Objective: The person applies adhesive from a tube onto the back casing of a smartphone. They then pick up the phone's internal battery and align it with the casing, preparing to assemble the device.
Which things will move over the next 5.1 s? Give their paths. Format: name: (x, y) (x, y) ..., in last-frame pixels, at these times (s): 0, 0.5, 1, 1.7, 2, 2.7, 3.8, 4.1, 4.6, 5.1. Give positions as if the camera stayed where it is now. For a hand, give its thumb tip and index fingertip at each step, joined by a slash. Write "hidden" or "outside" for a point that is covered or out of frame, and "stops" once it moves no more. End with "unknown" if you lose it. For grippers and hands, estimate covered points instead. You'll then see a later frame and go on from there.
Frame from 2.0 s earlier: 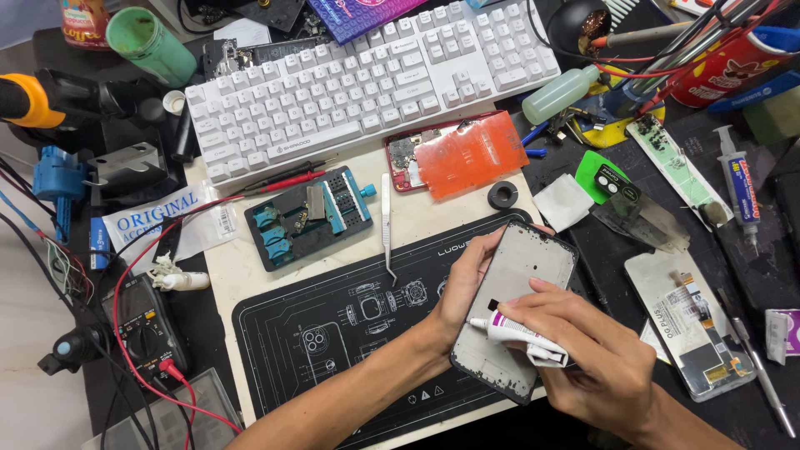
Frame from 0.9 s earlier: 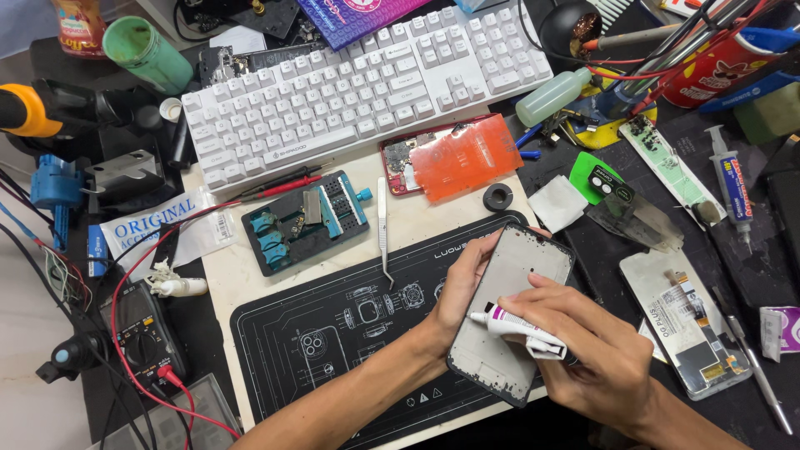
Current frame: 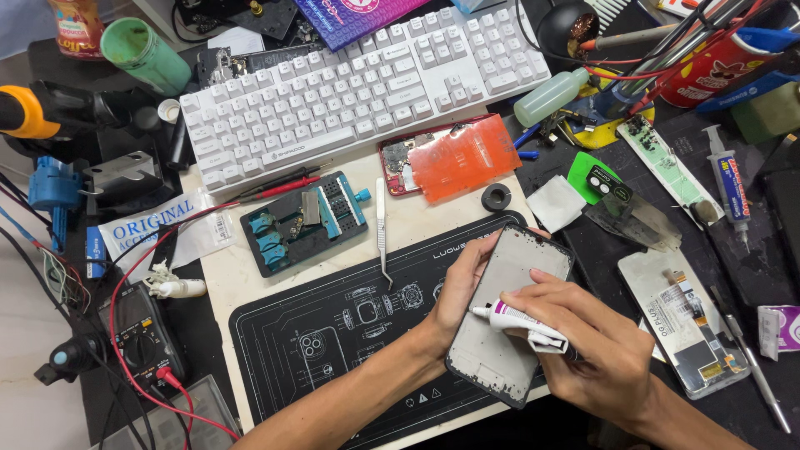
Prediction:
grey phone casing with black rim: (509, 314) (509, 313) (509, 315) (509, 317) (510, 318) (509, 322) (509, 320) (503, 330) stops
white and purple adhesive tube: (520, 323) (519, 330) (521, 325) (522, 321) (522, 321) (527, 314) (522, 324) (548, 288) (553, 263) (552, 264)
left hand: (491, 237)/(537, 246) (494, 235)/(540, 244) (492, 237)/(539, 248) (494, 237)/(539, 255) (495, 237)/(541, 250) (495, 238)/(541, 260) (495, 238)/(542, 260) (498, 241)/(552, 262) (495, 239)/(554, 292) (498, 243)/(555, 290)
right hand: (522, 326)/(513, 293) (517, 330)/(511, 296) (522, 328)/(513, 294) (523, 326)/(516, 291) (523, 325)/(516, 289) (529, 319)/(520, 285) (527, 327)/(516, 293) (545, 293)/(541, 265) (548, 269)/(550, 240) (547, 270)/(547, 242)

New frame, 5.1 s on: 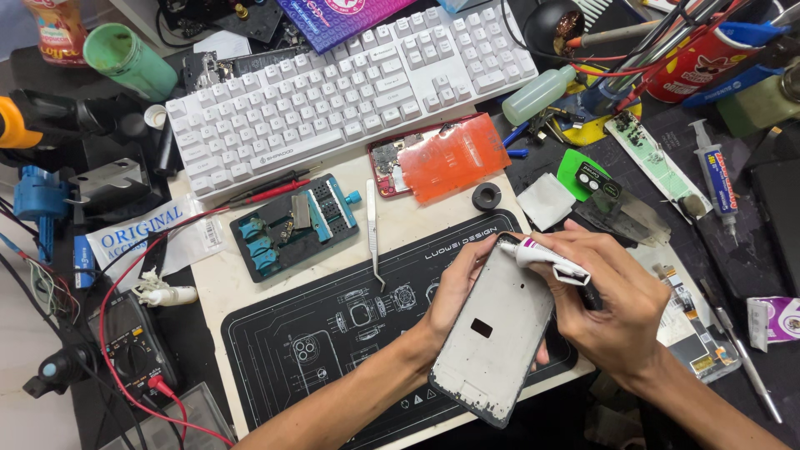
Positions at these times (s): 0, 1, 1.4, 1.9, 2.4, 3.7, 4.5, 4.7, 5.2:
white and purple adhesive tube: (544, 257) (542, 262) (542, 263) (541, 265) (541, 267) (538, 275) (536, 277) stops
left hand: (490, 238)/(547, 283) (490, 239)/(549, 282) (491, 237)/(550, 282) (492, 235)/(552, 281) (492, 237)/(553, 285) (491, 239)/(547, 260) stops
right hand: (539, 264)/(538, 236) (544, 268)/(540, 237) (542, 267)/(538, 238) (543, 269)/(539, 237) (539, 271)/(536, 240) (543, 279)/(535, 248) (547, 284)/(535, 253) (543, 287)/(531, 254) (541, 287)/(531, 257)

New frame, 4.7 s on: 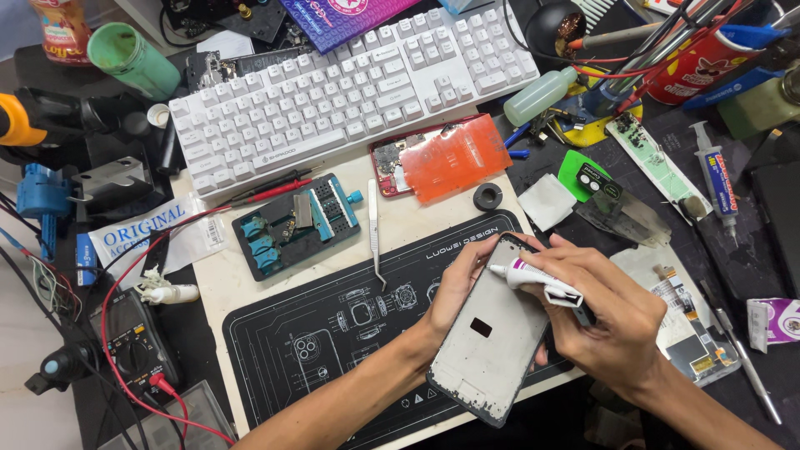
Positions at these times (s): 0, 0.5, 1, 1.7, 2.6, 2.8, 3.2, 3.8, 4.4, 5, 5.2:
white and purple adhesive tube: (535, 279) (534, 281) (534, 284) (532, 287) (530, 290) (530, 290) (528, 294) (525, 300) stops
right hand: (543, 286)/(531, 254) (542, 287)/(531, 257) (539, 291)/(528, 259) (537, 291)/(526, 261) (535, 297)/(522, 264) (532, 297)/(523, 264) (535, 302)/(521, 268) (531, 302)/(519, 270) (530, 308)/(515, 273) stops

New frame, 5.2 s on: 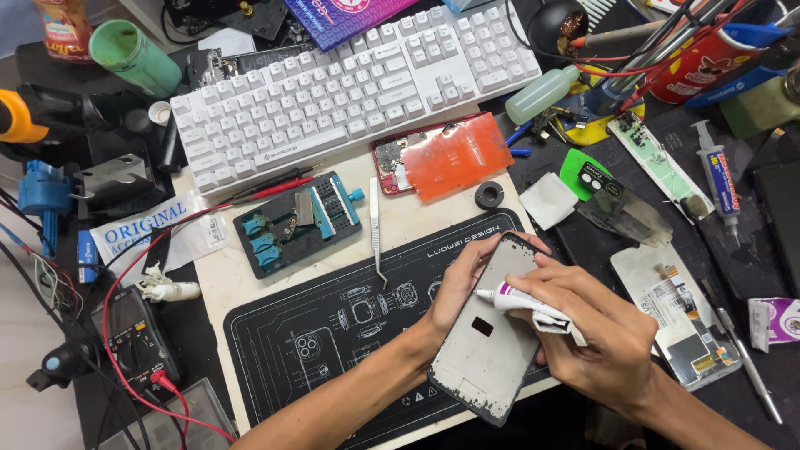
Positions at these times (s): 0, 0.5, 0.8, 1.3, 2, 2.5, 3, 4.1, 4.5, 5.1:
grey phone casing with black rim: (495, 328) (495, 328) (495, 328) (495, 329) (492, 326) (501, 330) (518, 272) (491, 308) (492, 313) (496, 316)
white and purple adhesive tube: (524, 304) (522, 308) (520, 312) (518, 314) (548, 295) (629, 188) (650, 191) (489, 312) (487, 320) (490, 320)
left hand: (494, 236)/(543, 257) (496, 233)/(545, 253) (496, 234)/(543, 252) (495, 235)/(539, 253) (490, 237)/(540, 256) (491, 235)/(540, 249) (441, 203)/(529, 208) (443, 260)/(509, 244) (443, 262)/(511, 248) (445, 264)/(514, 252)
right hand: (529, 309)/(516, 275) (528, 315)/(514, 278) (526, 316)/(513, 282) (523, 318)/(510, 284) (543, 297)/(534, 272) (654, 178)/(622, 180) (679, 185)/(642, 191) (500, 312)/(482, 285) (503, 316)/(480, 289) (508, 317)/(484, 290)

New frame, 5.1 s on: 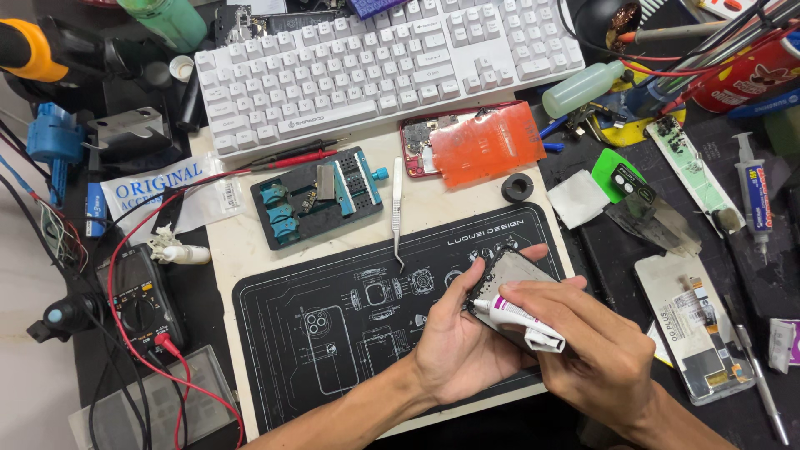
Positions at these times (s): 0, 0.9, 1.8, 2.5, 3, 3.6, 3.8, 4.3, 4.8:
white and purple adhesive tube: (519, 320) (522, 315) (524, 316) (528, 310) (530, 306) stops
right hand: (536, 319)/(516, 288) (533, 316)/(518, 283) (539, 316)/(521, 283) (544, 312)/(528, 279) (543, 308)/(528, 278) (549, 307)/(531, 276) (552, 306)/(532, 275) (556, 305)/(539, 273) (552, 310)/(535, 277)

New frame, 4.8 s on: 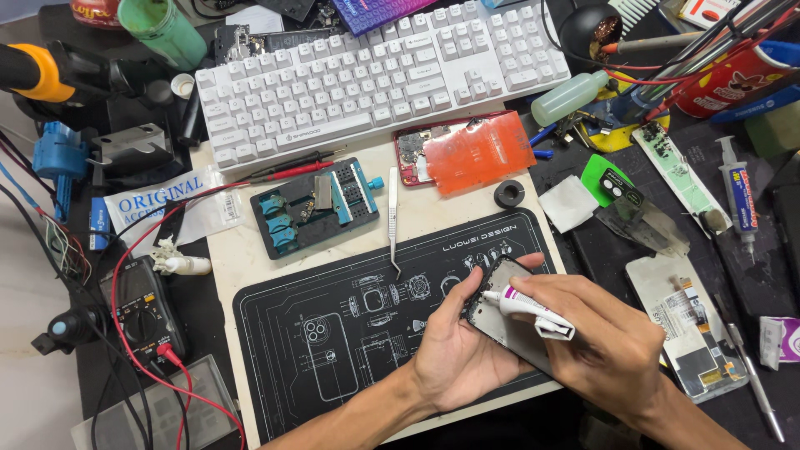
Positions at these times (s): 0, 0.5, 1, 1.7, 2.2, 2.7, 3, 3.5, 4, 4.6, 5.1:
white and purple adhesive tube: (528, 307) (533, 303) (534, 299) (534, 303) (536, 301) (538, 297) (538, 298) (540, 295) stops
right hand: (546, 312)/(528, 279) (550, 306)/(532, 275) (556, 304)/(535, 271) (548, 301)/(531, 273) (549, 300)/(531, 271) (550, 297)/(537, 268) (553, 300)/(534, 267) (556, 296)/(538, 264) (557, 296)/(541, 264) stops

